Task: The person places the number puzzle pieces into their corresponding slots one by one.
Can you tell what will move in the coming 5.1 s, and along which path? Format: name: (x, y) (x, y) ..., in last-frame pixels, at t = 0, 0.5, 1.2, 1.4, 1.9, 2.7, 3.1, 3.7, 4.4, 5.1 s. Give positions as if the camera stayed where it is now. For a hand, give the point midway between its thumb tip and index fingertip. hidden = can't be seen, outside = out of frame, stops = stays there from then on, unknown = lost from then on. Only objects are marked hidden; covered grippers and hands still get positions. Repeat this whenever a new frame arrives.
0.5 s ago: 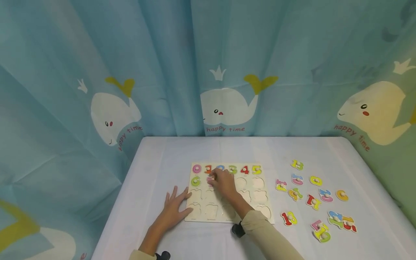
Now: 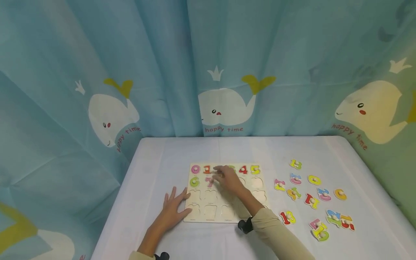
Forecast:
yellow number 8 piece: (314, 180) (314, 180) (314, 180) (314, 180) (314, 179) (279, 176) (245, 184) (225, 182) stops
right hand: (214, 172) (256, 164) (311, 170) (319, 175) (324, 179) (279, 173) (243, 182) (222, 181) (221, 181) (267, 168)

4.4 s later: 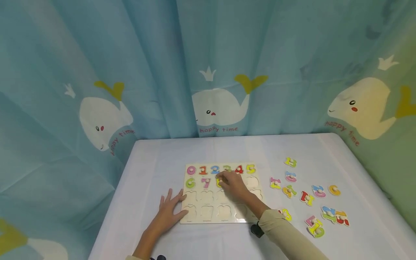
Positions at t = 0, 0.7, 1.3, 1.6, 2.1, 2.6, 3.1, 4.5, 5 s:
right hand: (217, 181) (263, 167) (300, 169) (312, 173) (341, 180) (336, 188) (312, 186) (342, 181) (334, 190)

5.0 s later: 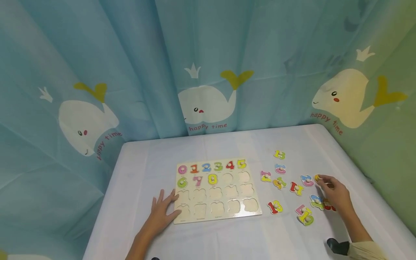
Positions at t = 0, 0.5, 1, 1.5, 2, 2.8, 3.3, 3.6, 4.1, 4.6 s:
orange number 9 piece: (318, 178) (319, 178) (315, 177) (266, 174) (232, 176) (226, 178) stops
right hand: (321, 179) (320, 176) (315, 174) (267, 170) (229, 173) (222, 173) (224, 174) (224, 174) (272, 162) (282, 165)

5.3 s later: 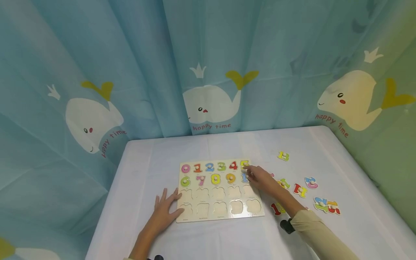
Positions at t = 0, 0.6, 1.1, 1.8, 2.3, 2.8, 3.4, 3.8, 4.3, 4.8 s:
yellow and red number 11 piece: (300, 191) (300, 190) (300, 189) (249, 187) (187, 194) stops
right hand: (246, 174) (276, 178) (298, 188) (245, 186) (183, 193) (183, 190) (284, 165) (299, 161) (308, 172) (318, 182)

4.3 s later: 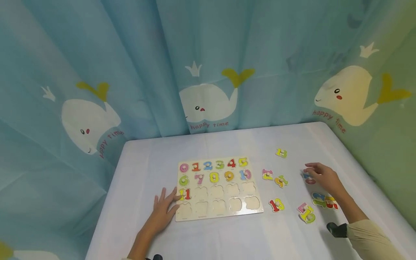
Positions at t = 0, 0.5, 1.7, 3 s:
green and blue number 12 piece: (319, 199) (319, 199) (319, 199) (239, 191)
right hand: (307, 169) (317, 178) (322, 187) (238, 189)

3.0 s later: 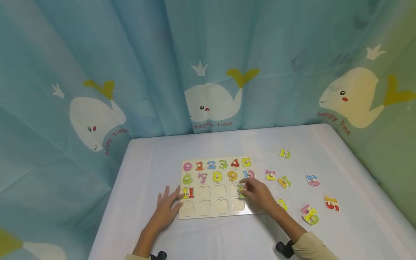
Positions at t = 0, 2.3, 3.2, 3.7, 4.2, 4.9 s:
green and blue number 12 piece: (242, 191) (204, 191) stops
yellow and green number 13 piece: (285, 154) (285, 153) (232, 188) (219, 190) stops
pink and yellow number 14 piece: (270, 176) (270, 176) (270, 176) (270, 176) (268, 175) (237, 189)
right hand: (241, 189) (288, 152) (230, 183) (216, 189) (263, 170) (236, 187)

